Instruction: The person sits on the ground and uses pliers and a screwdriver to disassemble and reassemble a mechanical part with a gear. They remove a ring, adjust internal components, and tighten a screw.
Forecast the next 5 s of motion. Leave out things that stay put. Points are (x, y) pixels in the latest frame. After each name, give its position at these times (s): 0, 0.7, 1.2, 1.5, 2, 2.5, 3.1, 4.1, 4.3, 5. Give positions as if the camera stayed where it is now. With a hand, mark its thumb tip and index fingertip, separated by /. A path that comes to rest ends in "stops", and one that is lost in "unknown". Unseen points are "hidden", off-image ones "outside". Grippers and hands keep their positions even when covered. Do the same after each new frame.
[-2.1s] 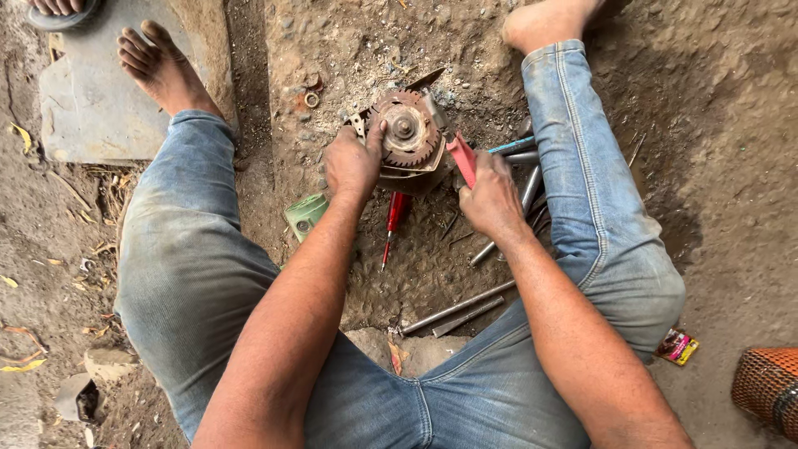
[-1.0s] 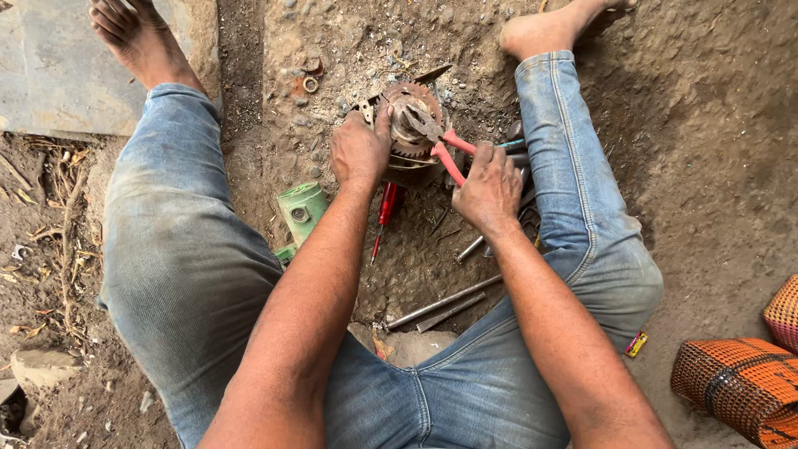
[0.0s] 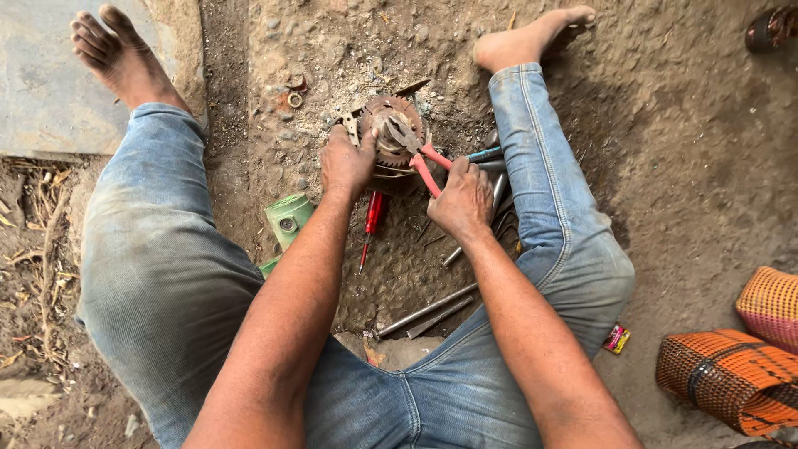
red-handled pliers: (421, 155) (418, 162) (410, 175) (407, 178) (412, 172) (412, 171) (434, 180) (431, 170) stops
left hand: (375, 132)/(354, 140) (380, 137)/(351, 140) (381, 142)/(361, 144) (387, 150)/(357, 158) (384, 150)/(356, 159) (383, 150)/(354, 161) (388, 147)/(371, 134) (377, 144)/(372, 132) stops
right hand: (439, 195)/(459, 169) (429, 206)/(449, 185) (399, 219)/(422, 204) (383, 217)/(424, 206) (415, 219)/(435, 196) (416, 223)/(443, 187) (448, 214)/(465, 201) (441, 202)/(462, 202) stops

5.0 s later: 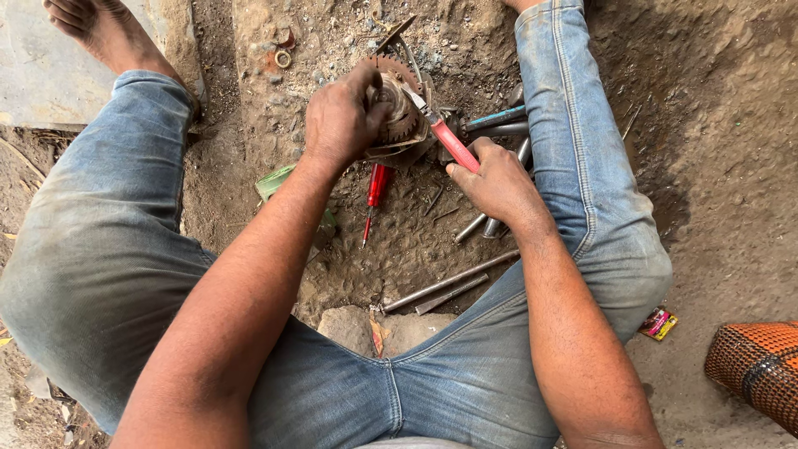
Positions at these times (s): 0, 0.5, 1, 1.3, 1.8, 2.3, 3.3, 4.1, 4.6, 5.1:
red-handled pliers: (443, 130) (442, 130) (441, 130) (441, 129) (441, 130) (439, 129) (441, 131) (438, 129) (437, 128) (455, 116)
left hand: (386, 98)/(380, 90) (385, 102)/(387, 89) (387, 101)/(388, 90) (385, 104)/(384, 90) (387, 97)/(387, 89) (386, 101)/(384, 92) (388, 100)/(389, 93) (386, 92)/(376, 93) (368, 89)/(376, 72) (388, 62)/(381, 71)
right hand: (451, 170)/(477, 169) (451, 170)/(474, 165) (451, 170)/(473, 167) (449, 169)/(473, 166) (447, 169)/(473, 166) (449, 169)/(474, 168) (448, 170)/(473, 167) (446, 168)/(471, 167) (449, 167)/(475, 165) (464, 156)/(487, 157)

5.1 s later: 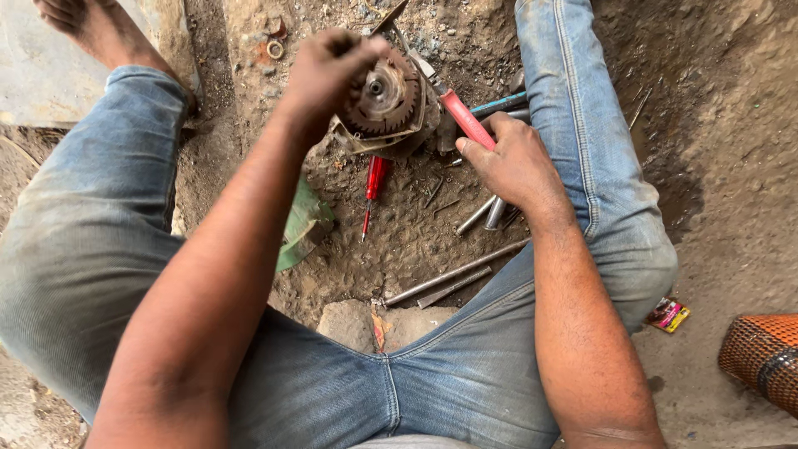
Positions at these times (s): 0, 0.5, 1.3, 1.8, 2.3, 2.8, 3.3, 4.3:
red-handled pliers: (453, 104) (464, 118) (440, 141) stops
rusty toothed saw blade: (378, 90) (378, 90) (378, 90) (406, 90) (382, 90) (385, 88) (445, 56) (457, 92)
round metal flange washer: (377, 87) (387, 62) (486, 135) (476, 133) (475, 133) (473, 137) (476, 130) hidden
left hand: (381, 49)/(375, 58) (368, 39)/(396, 62) (437, 96)/(439, 86) (385, 65)/(383, 58) (373, 37)/(368, 43) (375, 43)/(374, 39) (407, 30)/(400, 19) (435, 68)/(438, 32)
right hand: (463, 146)/(488, 146) (467, 148)/(488, 158) (510, 86)/(475, 116) (532, 81)/(471, 104) (521, 81)/(466, 104) (511, 84)/(462, 111) (477, 91)/(462, 103) (474, 101)/(466, 97)

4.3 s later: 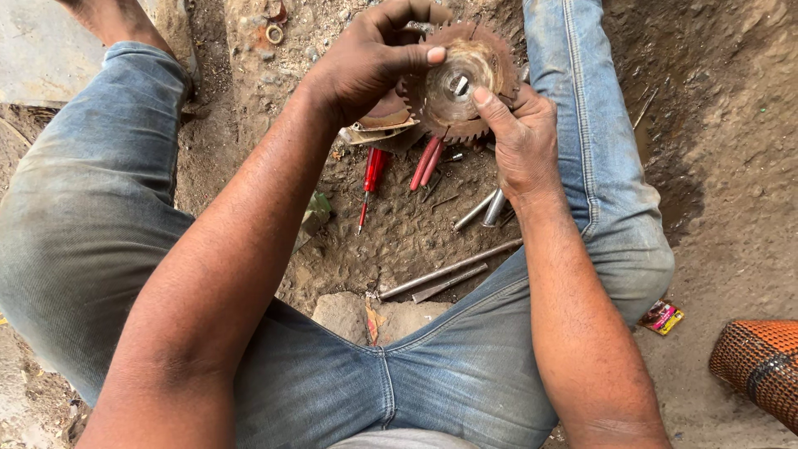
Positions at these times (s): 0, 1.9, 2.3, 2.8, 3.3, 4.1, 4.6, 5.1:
rusty toothed saw blade: (460, 82) (410, 165) (422, 156) (465, 79) (688, 271) (568, 306) stops
left hand: (439, 58)/(444, 20) (404, 8)/(418, 13) (392, 12)/(429, 49) (388, 46)/(405, 10) (353, 69)/(363, 76) (474, 210)/(499, 191) (520, 258)/(567, 245) (492, 216)/(554, 189)
right hand: (478, 94)/(470, 90) (427, 165)/(433, 149) (432, 149)/(437, 147) (498, 72)/(480, 82) (683, 299)/(677, 294) (607, 290)/(606, 285) (515, 259)/(517, 215) (539, 246)/(510, 201)

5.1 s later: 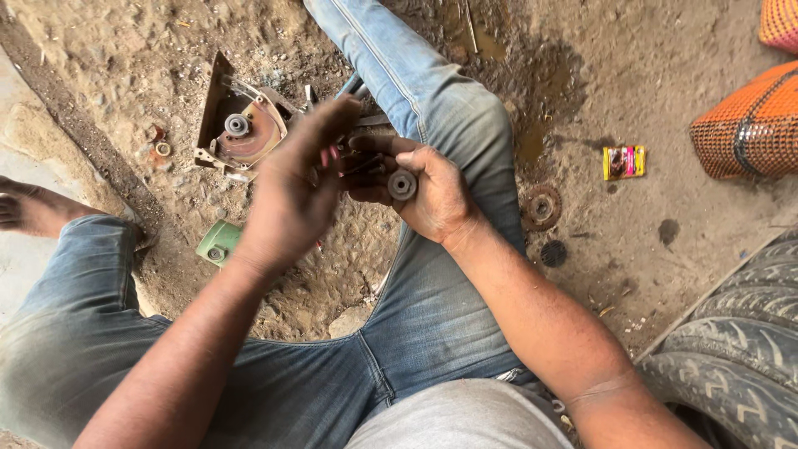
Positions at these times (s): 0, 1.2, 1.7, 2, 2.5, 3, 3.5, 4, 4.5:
metal saw housing with base plate: (246, 125) (259, 126) (261, 128) (264, 129) (259, 131) (267, 131) stops
left hand: (330, 156)/(344, 102) (246, 131)/(232, 122) (248, 128)/(241, 127) (248, 133)/(235, 133) (252, 138)/(234, 124) (260, 147)/(242, 142) (260, 142)/(244, 139) (247, 132)/(244, 132) (250, 131)/(238, 124)
right hand: (405, 159)/(361, 142) (481, 195)/(479, 203) (480, 188)/(477, 198) (503, 148)/(496, 158) (431, 42)/(427, 45) (362, 81)/(367, 87) (354, 91)/(358, 94) (351, 95)/(356, 98) (349, 97)/(354, 100)

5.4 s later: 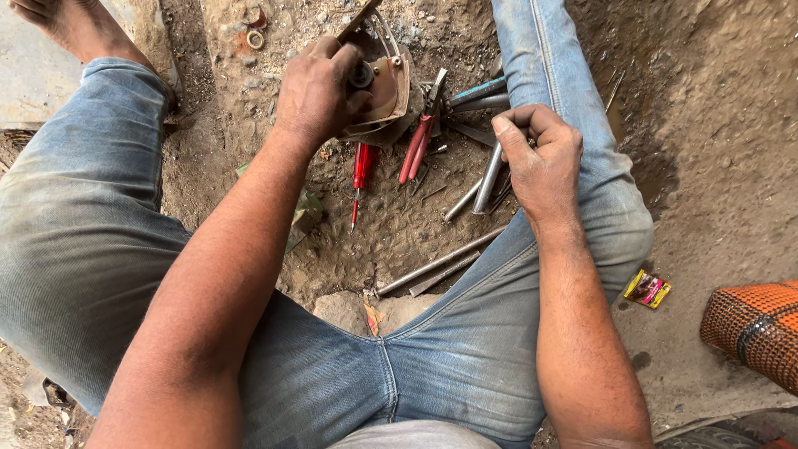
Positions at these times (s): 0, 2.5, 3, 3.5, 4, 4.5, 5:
red screwdriver: (360, 175) (362, 189) (438, 57) (412, 64) stops
right hand: (497, 120)/(499, 125) (357, 192)/(368, 175) (443, 45)/(475, 26) (414, 62)/(438, 45) stops

